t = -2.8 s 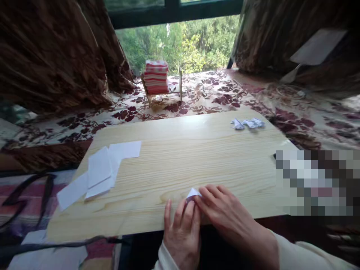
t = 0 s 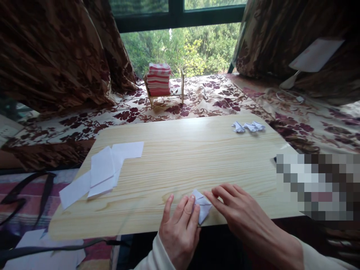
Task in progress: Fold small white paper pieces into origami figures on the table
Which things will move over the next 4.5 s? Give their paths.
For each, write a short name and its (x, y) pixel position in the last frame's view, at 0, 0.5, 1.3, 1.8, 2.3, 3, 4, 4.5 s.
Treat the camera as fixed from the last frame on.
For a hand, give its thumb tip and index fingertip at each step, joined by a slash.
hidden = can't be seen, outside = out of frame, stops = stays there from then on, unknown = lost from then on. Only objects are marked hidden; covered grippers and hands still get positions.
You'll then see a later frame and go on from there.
small folded white paper: (200, 205) (198, 205) (201, 204) (199, 215) (195, 217) (189, 141) (188, 151) (184, 152)
left hand: (200, 222)/(202, 207) (194, 224)/(196, 210) (194, 193)/(196, 187) (190, 209)/(194, 207) (190, 207)/(193, 197) (185, 135)/(185, 144) (184, 145)/(184, 155) (184, 145)/(185, 151)
right hand: (217, 206)/(204, 199) (211, 208)/(198, 198) (218, 223)/(208, 220) (211, 217)/(205, 206) (205, 213)/(206, 217) (187, 138)/(187, 149) (185, 154)/(190, 161) (184, 150)/(181, 159)

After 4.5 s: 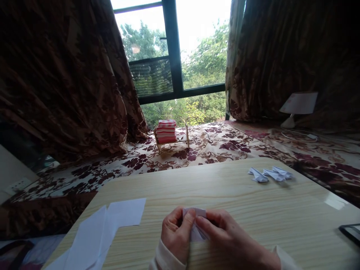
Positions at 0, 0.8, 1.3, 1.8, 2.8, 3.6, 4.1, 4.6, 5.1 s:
small folded white paper: (195, 223) (187, 220) (190, 223) (192, 228) (196, 229) (197, 229) (196, 210) (191, 218) (196, 225)
left hand: (195, 211)/(197, 220) (186, 206)/(189, 214) (191, 209)/(193, 217) (195, 213)/(198, 219) (198, 214)/(201, 228) (199, 217)/(202, 225) (194, 211)/(199, 223) (198, 219)/(198, 231) (203, 226)/(206, 235)
right hand: (195, 222)/(193, 236) (203, 229)/(195, 211) (202, 225)/(192, 222) (202, 221)/(199, 226) (202, 216)/(203, 225) (201, 217)/(209, 232) (204, 207)/(209, 222) (202, 215)/(202, 215) (206, 220)/(205, 225)

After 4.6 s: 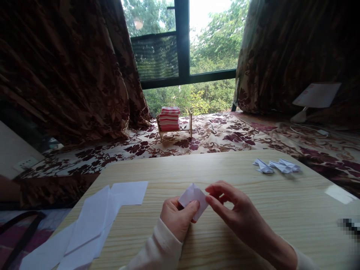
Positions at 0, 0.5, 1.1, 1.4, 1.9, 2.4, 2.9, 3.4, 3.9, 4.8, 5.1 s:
small folded white paper: (194, 201) (199, 207) (198, 207) (199, 208) (200, 208) (199, 209) (196, 202) (204, 211) (203, 208) (200, 206) (199, 204)
left hand: (201, 202)/(200, 213) (206, 209)/(208, 217) (206, 209)/(206, 215) (205, 208)/(207, 215) (211, 209)/(208, 216) (205, 202)/(204, 215) (202, 199)/(202, 213) (212, 209)/(214, 217) (209, 206)/(211, 213) (205, 202)/(206, 204) (206, 209)/(206, 217)
right hand: (206, 199)/(205, 198) (210, 203)/(208, 208) (212, 205)/(208, 211) (212, 206)/(205, 210) (213, 204)/(205, 209) (212, 204)/(204, 209) (204, 199)/(205, 207) (204, 202)/(206, 213) (207, 197)/(213, 211) (206, 202)/(208, 210) (208, 201)/(207, 192)

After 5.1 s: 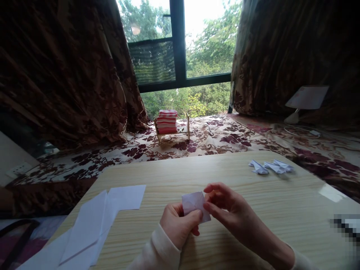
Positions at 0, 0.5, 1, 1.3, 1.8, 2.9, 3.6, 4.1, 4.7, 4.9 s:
small folded white paper: (196, 207) (195, 207) (196, 209) (193, 207) (192, 209) (195, 209) (205, 221) (196, 210) (189, 207) (190, 208)
left hand: (203, 211)/(203, 219) (202, 212)/(204, 216) (201, 211)/(204, 219) (200, 208)/(202, 216) (199, 201)/(199, 213) (199, 202)/(202, 212) (207, 216)/(211, 229) (201, 205)/(206, 209) (192, 200)/(194, 204) (193, 202)/(195, 206)
right hand: (205, 203)/(204, 194) (203, 206)/(203, 207) (207, 207)/(205, 212) (207, 211)/(202, 216) (208, 212)/(200, 217) (205, 205)/(209, 214) (205, 201)/(213, 221) (207, 195)/(213, 216) (204, 215)/(197, 203) (205, 212)/(195, 208)

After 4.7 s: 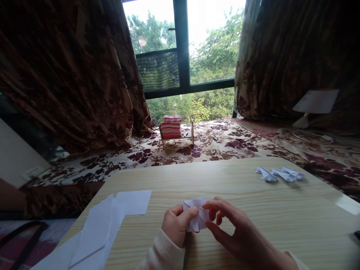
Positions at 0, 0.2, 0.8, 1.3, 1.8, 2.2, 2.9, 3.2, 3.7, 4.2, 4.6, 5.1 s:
small folded white paper: (196, 214) (197, 216) (201, 219) (205, 221) (207, 222) (211, 226) (211, 224) (212, 221) (205, 220) (203, 219) stops
left hand: (199, 207)/(201, 211) (200, 209)/(202, 213) (204, 209)/(206, 214) (212, 214)/(213, 218) (212, 215)/(210, 229) (214, 217)/(215, 231) (211, 212)/(215, 225) (217, 218)/(217, 218) (208, 213)/(210, 217) (206, 210)/(212, 219) (205, 215)/(209, 223) (204, 214)/(207, 223)
right hand: (212, 223)/(204, 210) (212, 220)/(203, 215) (211, 215)/(213, 225) (212, 213)/(213, 222) (207, 213)/(211, 221) (213, 203)/(223, 225) (210, 207)/(213, 219) (211, 206)/(214, 219) (216, 213)/(212, 217) (212, 216)/(215, 225) (214, 219)/(209, 220) (214, 219)/(214, 230)

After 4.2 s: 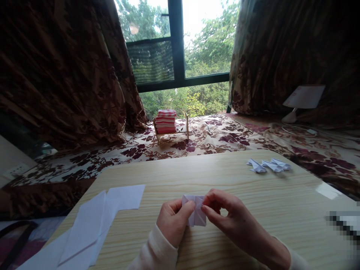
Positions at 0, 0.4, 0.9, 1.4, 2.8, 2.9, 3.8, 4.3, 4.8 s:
small folded white paper: (195, 210) (194, 210) (193, 210) (191, 207) (193, 202) (191, 202) (189, 208) (192, 210) (195, 214)
left hand: (197, 202)/(203, 210) (197, 206)/(201, 213) (196, 205)/(199, 214) (196, 200)/(197, 207) (194, 196)/(198, 202) (192, 196)/(196, 202) (197, 202)/(196, 211) (200, 203)/(201, 212) (203, 207)/(204, 213)
right hand: (203, 207)/(206, 215) (205, 209)/(201, 211) (205, 210)/(205, 220) (206, 206)/(201, 212) (200, 200)/(201, 211) (199, 201)/(199, 213) (204, 211)/(192, 208) (205, 209)/(199, 212) (204, 205)/(204, 214)

